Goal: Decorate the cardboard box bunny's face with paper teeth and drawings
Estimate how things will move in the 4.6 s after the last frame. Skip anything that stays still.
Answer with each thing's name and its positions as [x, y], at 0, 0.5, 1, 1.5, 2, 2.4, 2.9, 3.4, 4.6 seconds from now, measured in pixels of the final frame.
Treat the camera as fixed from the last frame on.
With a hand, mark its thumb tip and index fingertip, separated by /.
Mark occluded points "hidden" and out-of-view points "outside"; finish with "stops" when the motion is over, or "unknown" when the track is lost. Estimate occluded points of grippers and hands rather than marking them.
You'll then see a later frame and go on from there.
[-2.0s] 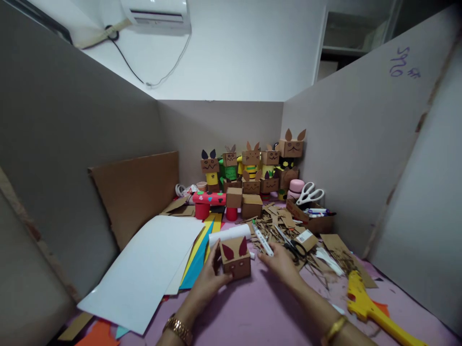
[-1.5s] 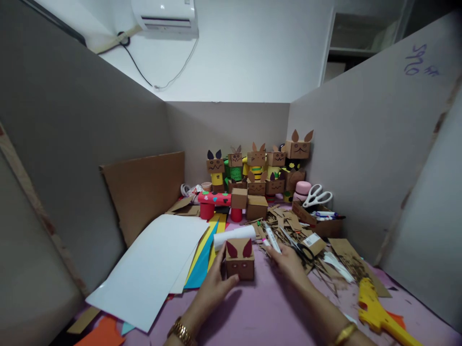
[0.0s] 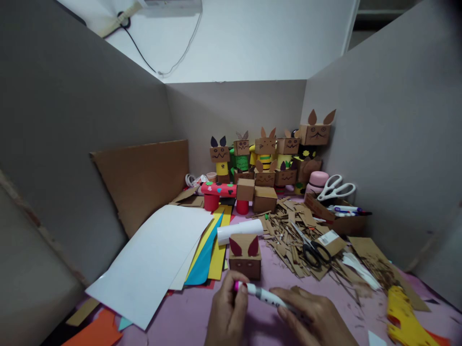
cardboard box bunny head with pink ears: [245, 259] [245, 259] [245, 259] [245, 259] [249, 262] [253, 270] [268, 288] [268, 303] [268, 305]
white marker with pink end: [271, 298] [273, 306] [271, 316] [292, 259] [285, 274] [310, 285] stops
white and pink marker cap: [242, 286] [246, 294] [247, 294] [277, 239] [267, 256] stops
left hand: [244, 281]/[248, 291] [253, 289]/[256, 303] [253, 288]/[255, 307] [230, 260]/[219, 245] [247, 272]/[232, 235] [248, 271]/[240, 246] [268, 307]/[250, 253] [264, 292]/[250, 259] [254, 289]/[249, 262]
right hand: [282, 310]/[265, 300] [274, 316]/[266, 326] [274, 319]/[263, 319] [290, 271]/[281, 274] [297, 278]/[282, 261] [284, 279]/[276, 258] [290, 291]/[277, 256] [277, 297]/[271, 260] [275, 302]/[274, 264]

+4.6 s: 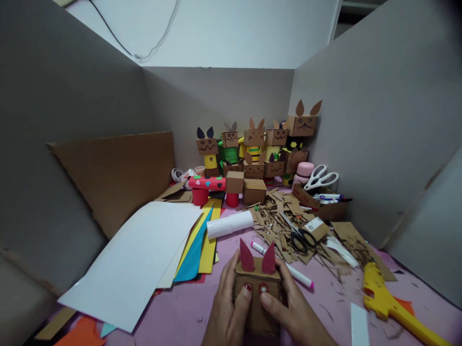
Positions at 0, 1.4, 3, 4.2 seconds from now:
cardboard box bunny head with pink ears: [258, 295] [255, 293] [230, 272] [254, 265]
left hand: [244, 281]/[238, 254] [236, 271]/[234, 254] [208, 259]/[210, 246] [253, 287]/[237, 245]
right hand: [265, 291]/[263, 254] [272, 293]/[275, 261] unknown

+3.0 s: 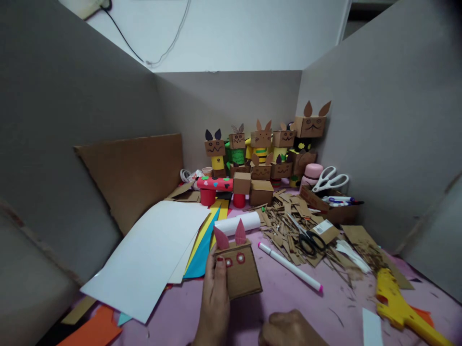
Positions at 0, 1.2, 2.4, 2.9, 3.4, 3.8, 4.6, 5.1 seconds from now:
cardboard box bunny head with pink ears: [238, 270] [262, 265] [246, 256] [249, 260] [252, 265] [261, 273] [268, 286] [268, 287]
small white paper strip: [372, 328] [372, 328] outside [347, 215] hidden hidden hidden hidden
left hand: [218, 256]/[219, 244] [261, 285]/[245, 244] [254, 265]/[231, 238] unknown

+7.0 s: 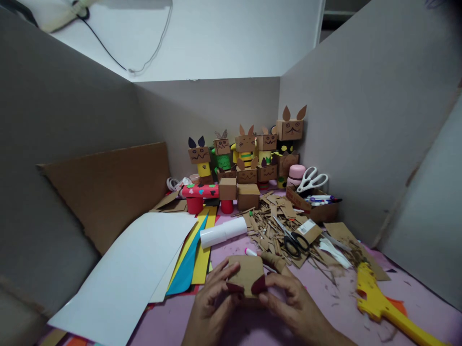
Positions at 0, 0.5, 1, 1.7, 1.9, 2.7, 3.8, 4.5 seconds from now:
cardboard box bunny head with pink ears: [245, 280] [246, 279] [247, 279] [247, 278] [246, 278] [249, 288] [232, 267] [233, 271]
white marker with pink end: [299, 286] [299, 286] [299, 286] [299, 286] [299, 286] hidden [271, 254] [277, 275]
left hand: [239, 289]/[244, 294] [240, 293]/[244, 293] [236, 294]/[244, 291] [238, 290]/[244, 290] [238, 291]/[243, 291] [243, 300]/[233, 260] [229, 281]/[215, 247] [234, 289]/[218, 244]
right hand: [258, 296]/[253, 297] [258, 300]/[249, 287] [257, 294]/[250, 297] [256, 292]/[247, 289] [257, 292]/[248, 285] [265, 287]/[259, 255] [278, 263]/[273, 265] [274, 266]/[266, 261]

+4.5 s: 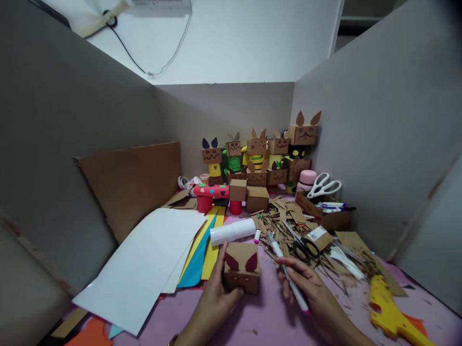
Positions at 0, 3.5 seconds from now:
cardboard box bunny head with pink ears: [242, 268] [256, 303]
white marker with pink end: [289, 275] [315, 307]
left hand: [243, 286]/[228, 242] [241, 338]/[259, 270]
right hand: [285, 266]/[276, 261] [289, 282]/[286, 283]

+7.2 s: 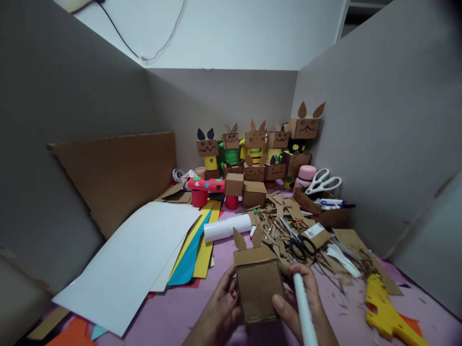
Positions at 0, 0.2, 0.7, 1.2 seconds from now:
cardboard box bunny head with pink ears: [258, 284] [259, 283] [249, 291] [259, 294]
white marker with pink end: [305, 309] [307, 309] [303, 309] [315, 308]
left hand: [231, 294]/[245, 262] [236, 283]/[245, 264] [243, 313]/[259, 271] [241, 301]/[260, 273]

